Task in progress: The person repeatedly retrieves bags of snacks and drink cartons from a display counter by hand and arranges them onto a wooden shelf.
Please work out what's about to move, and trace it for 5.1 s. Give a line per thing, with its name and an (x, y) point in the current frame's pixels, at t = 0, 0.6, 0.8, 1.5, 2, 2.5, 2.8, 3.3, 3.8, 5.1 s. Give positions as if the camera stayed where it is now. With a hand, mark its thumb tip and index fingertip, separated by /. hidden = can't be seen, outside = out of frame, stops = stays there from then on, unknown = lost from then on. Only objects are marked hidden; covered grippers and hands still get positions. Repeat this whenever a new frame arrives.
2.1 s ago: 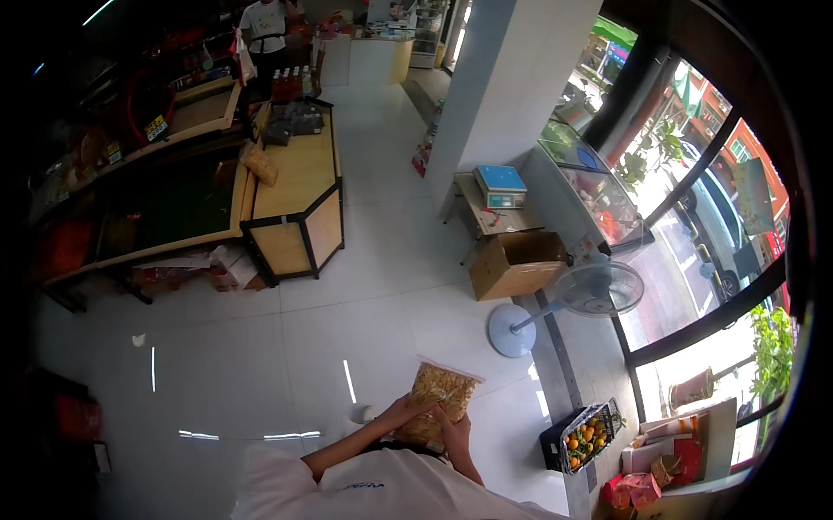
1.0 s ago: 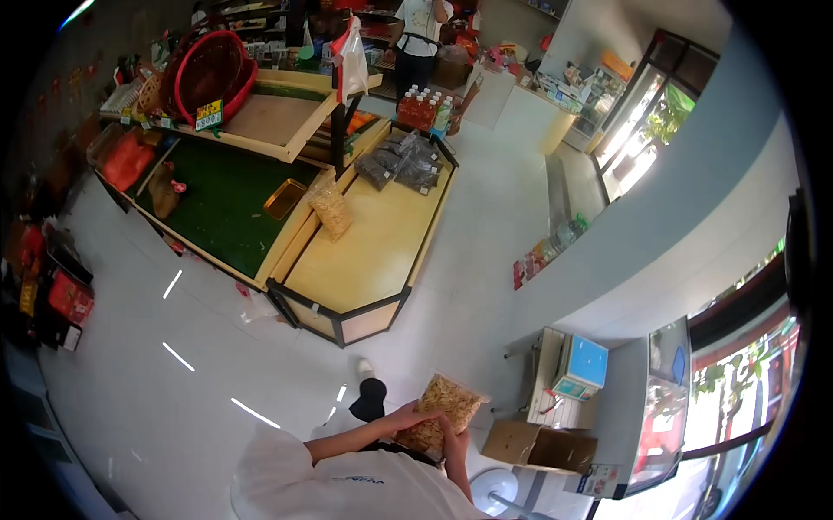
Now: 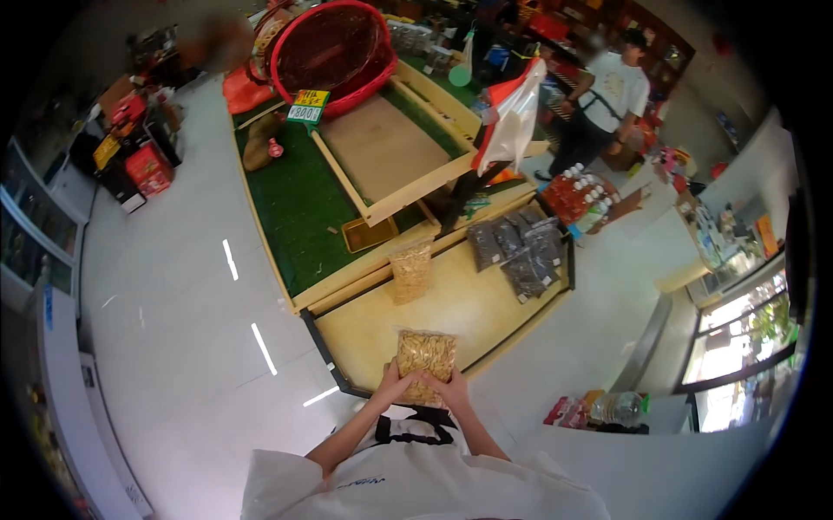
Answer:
clear bag of yellow snacks: (426, 365) (443, 311) (433, 283) (442, 326) (427, 302) (421, 299) (422, 307) stops
left hand: (417, 371)/(405, 359) (446, 317)/(436, 316) (438, 295)/(422, 296) (366, 498)/(360, 497) (419, 417)/(414, 414) (427, 434)/(422, 435) (433, 474)/(432, 474) (376, 511)/(375, 508) outside outside
right hand: (426, 376)/(433, 370) (451, 317)/(453, 305) (444, 287)/(446, 275) (455, 329)/(454, 335) (436, 280)/(431, 289) (410, 270)/(409, 282) (418, 300)/(426, 304) (383, 396)/(382, 379) (313, 462)/(315, 454) (181, 476)/(187, 471)

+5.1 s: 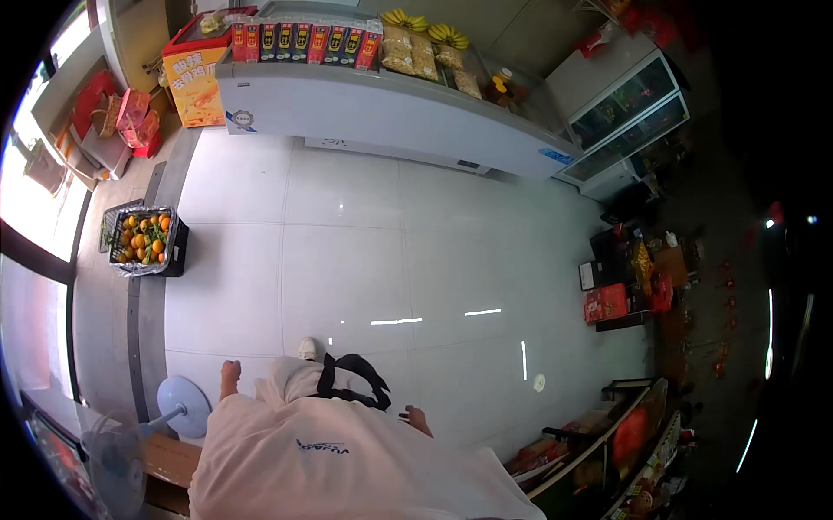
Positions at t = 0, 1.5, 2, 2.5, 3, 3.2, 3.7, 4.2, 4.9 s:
clear bag of yellow snacks: (397, 52) (397, 52) (397, 52) (397, 55) (413, 81) (423, 107) (495, 172) (478, 253) (458, 392)
left hand: (236, 363)/(234, 366) (377, 121)/(377, 119) (392, 56)/(388, 51) (391, 60)/(384, 68) (414, 79)/(405, 95) (442, 105)/(436, 123) (497, 161)/(496, 193) (479, 238)/(473, 270) (459, 384)/(444, 386)
right hand: (406, 406)/(405, 409) (435, 220)/(435, 226) (434, 68)/(432, 72) (407, 62)/(405, 71) (412, 81)/(405, 92) (407, 109)/(408, 123) (461, 164)/(466, 184) (438, 246)/(444, 266) (431, 379)/(417, 374)

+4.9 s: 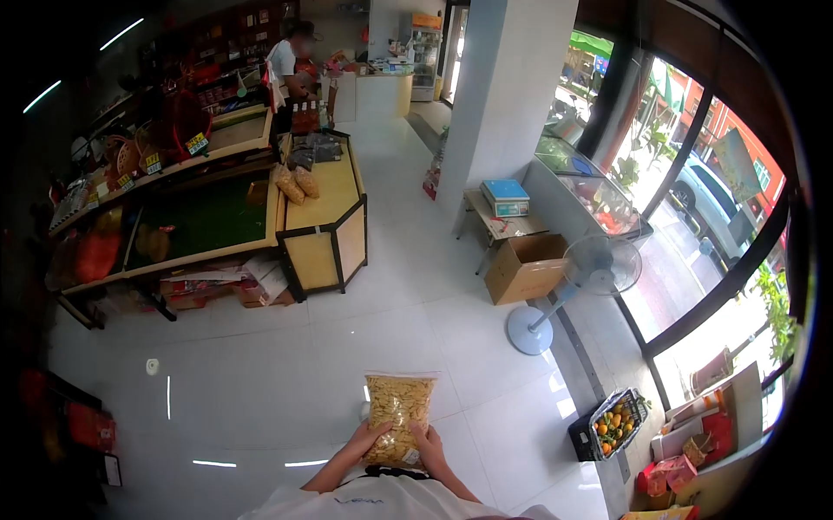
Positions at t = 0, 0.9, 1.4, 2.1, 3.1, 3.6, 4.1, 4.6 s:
clear bag of yellow snacks: (397, 419) (412, 220) (414, 180) (355, 117) (320, 164) (334, 161) hidden hidden
left hand: (392, 427)/(391, 422) (409, 226)/(404, 235) (413, 189)/(411, 198) (361, 136)/(347, 138) (326, 168)/(318, 178) (442, 211)/(440, 218) (461, 211)/(461, 218) (476, 255)/(475, 261)
right hand: (415, 429)/(416, 431) (427, 239)/(424, 251) (430, 196)/(426, 209) (364, 124)/(364, 128) (322, 165)/(323, 173) (351, 188)/(351, 196) (402, 232)/(399, 238) (414, 288)/(409, 290)

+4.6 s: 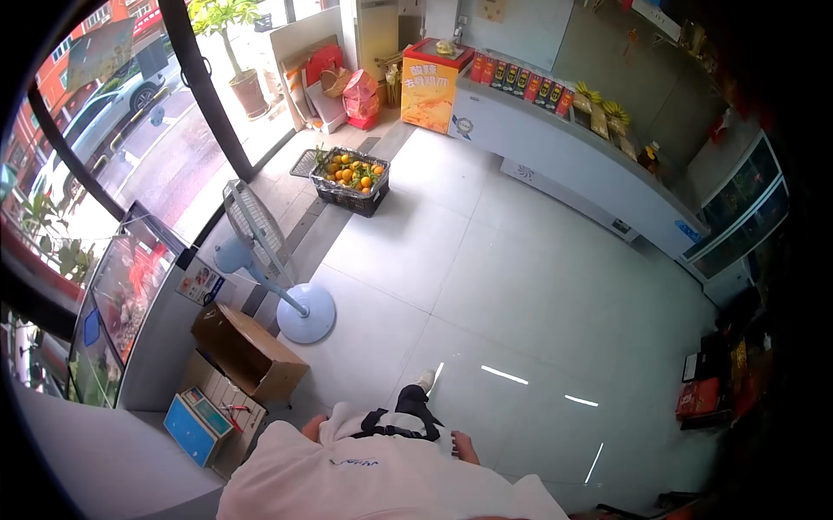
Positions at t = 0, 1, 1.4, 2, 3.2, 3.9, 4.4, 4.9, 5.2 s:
left hand: (339, 418)/(340, 414) (418, 259)/(412, 256) (450, 212)/(444, 208) (488, 174)/(483, 167) (538, 122)/(539, 130) (575, 130)/(574, 131) (624, 148)/(619, 149) (616, 121)/(612, 115) (616, 124)/(611, 123)
right hand: (452, 432)/(451, 435) (504, 328)/(505, 332) (510, 288)/(507, 295) (556, 233)/(552, 240) (616, 63)/(604, 51) (630, 155)/(628, 160) (635, 147)/(637, 152) (630, 131)/(630, 136) (622, 128)/(621, 142)

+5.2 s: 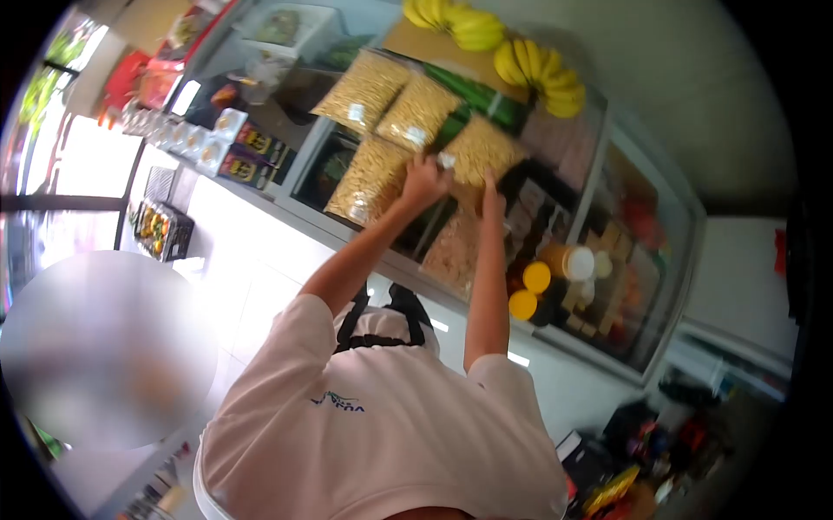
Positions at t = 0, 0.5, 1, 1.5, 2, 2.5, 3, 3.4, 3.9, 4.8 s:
clear bag of yellow snacks: (479, 159) (384, 223) (200, 392) (212, 476) (178, 473) (194, 489) (185, 493) (170, 479) (161, 469) (163, 480)
left hand: (448, 172)/(435, 161) (354, 259)/(339, 234) (243, 461)/(223, 459) (241, 502)/(227, 496) (198, 495)/(192, 490) (202, 492)/(203, 487) (190, 499)/(193, 501) (172, 482)/(174, 483) (163, 473)/(167, 470) (165, 486)/(167, 481)
right hand: (488, 170)/(486, 194) (404, 247)/(405, 224) (245, 387)/(230, 369) (228, 469)/(225, 456) (184, 464)/(186, 455) (191, 485)/(187, 478) (188, 491)/(187, 484) (167, 479)/(169, 469) (159, 467)/(160, 460) (161, 479)/(160, 474)

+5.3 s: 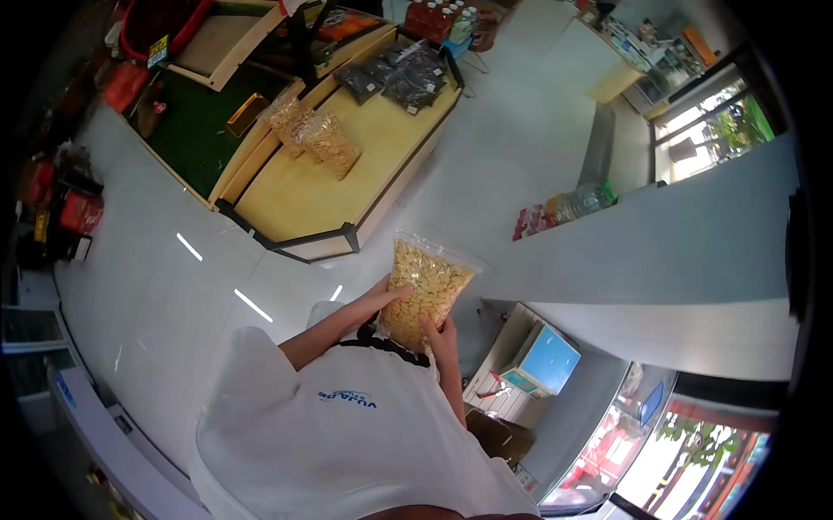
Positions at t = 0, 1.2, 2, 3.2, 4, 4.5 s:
clear bag of yellow snacks: (424, 292) (351, 111) (352, 145) (337, 176) hidden hidden
left hand: (410, 291)/(410, 276) (362, 121)/(349, 122) (359, 154)/(339, 166) (418, 396)/(418, 394) (336, 473)/(338, 473) (376, 500)/(375, 496)
right hand: (423, 319)/(432, 308) (365, 117)/(365, 111) (364, 144)/(362, 149) (342, 267)/(340, 261) (258, 410)/(260, 404) (260, 429)/(260, 420)

